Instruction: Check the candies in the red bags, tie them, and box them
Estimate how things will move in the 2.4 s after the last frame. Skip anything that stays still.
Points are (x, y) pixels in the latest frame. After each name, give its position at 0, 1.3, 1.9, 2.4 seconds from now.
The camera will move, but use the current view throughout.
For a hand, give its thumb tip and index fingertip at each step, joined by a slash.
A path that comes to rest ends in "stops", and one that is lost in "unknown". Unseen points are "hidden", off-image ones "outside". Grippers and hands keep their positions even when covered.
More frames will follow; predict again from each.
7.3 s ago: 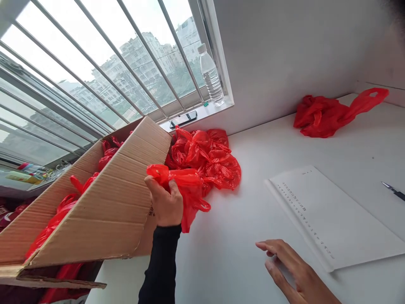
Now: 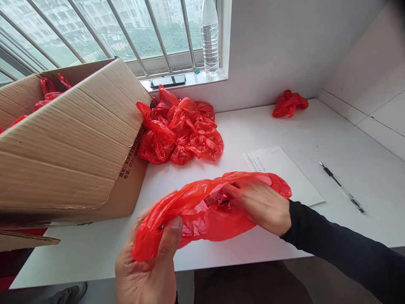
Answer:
left hand: (178, 215)/(171, 205) (187, 213)/(154, 196) (189, 207)/(157, 186) (184, 210)/(154, 189)

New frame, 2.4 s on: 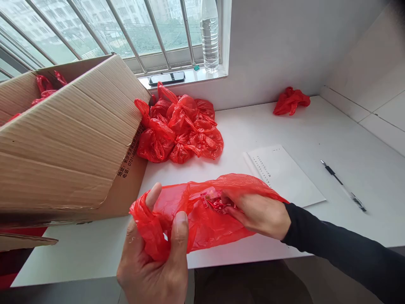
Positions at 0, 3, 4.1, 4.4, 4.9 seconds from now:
left hand: (182, 210)/(152, 190) (187, 205)/(161, 185) (184, 208)/(156, 188) (185, 206)/(158, 187) (188, 205)/(161, 184)
right hand: (228, 205)/(222, 206) (233, 201)/(227, 202) (233, 215)/(225, 211) (236, 197)/(227, 198) (234, 209)/(228, 209)

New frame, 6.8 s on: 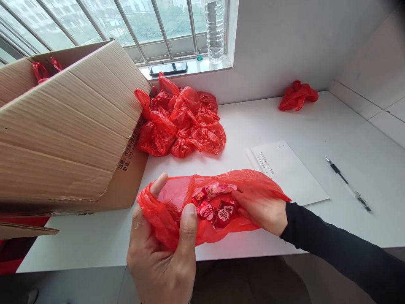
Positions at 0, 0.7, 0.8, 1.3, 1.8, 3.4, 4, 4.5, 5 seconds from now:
red plastic candy bag: (212, 207) (212, 207) (210, 208) (210, 207) (210, 208) (209, 215) (218, 216) (221, 215) (221, 212)
left hand: (189, 201)/(160, 178) (188, 200)/(159, 179) (186, 201)/(159, 180) (189, 200)/(159, 178) (185, 202)/(156, 181) (179, 209)/(149, 189) (134, 232)/(132, 217) (166, 227)/(167, 212) (164, 213)/(157, 185)
right hand: (238, 205)/(229, 198) (236, 208)/(229, 198) (234, 197)/(234, 197) (229, 206)/(228, 206) (231, 196)/(222, 196) (241, 204)/(223, 201) (285, 193)/(272, 180) (283, 201)/(274, 208) (285, 192)/(281, 198)

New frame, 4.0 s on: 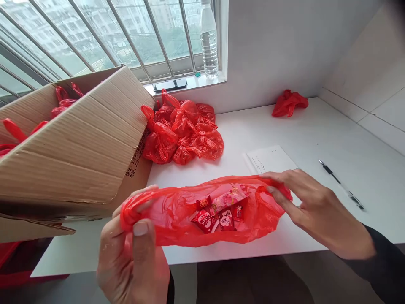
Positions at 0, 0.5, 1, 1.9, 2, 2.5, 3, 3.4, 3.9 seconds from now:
red plastic candy bag: (212, 211) (217, 212) (216, 209) (228, 213) (235, 216) (239, 221) (235, 213) (231, 205) (236, 209)
left hand: (146, 220)/(145, 207) (169, 216)/(170, 203) (167, 205)/(162, 183) (193, 190)/(197, 179) (212, 201)/(214, 179) (239, 190)/(234, 164) (211, 165)/(222, 165) (227, 193)/(220, 190) (214, 187)/(225, 173)
right hand: (274, 192)/(262, 181) (277, 202)/(269, 209) (276, 192)/(274, 198) (293, 193)/(285, 194) (284, 191)/(277, 194) (229, 199)/(215, 193) (237, 180)/(230, 179) (233, 207)/(216, 160) (228, 178)/(217, 182)

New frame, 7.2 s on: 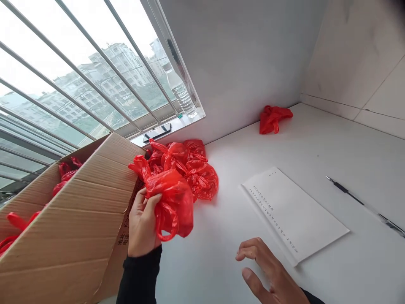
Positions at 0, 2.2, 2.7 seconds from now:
red plastic candy bag: (171, 201) (184, 176) (184, 176)
small red plastic candy bag: (273, 119) (265, 118) (242, 153)
right hand: (246, 268)/(238, 263) (272, 109)/(266, 115) (263, 140)/(252, 136)

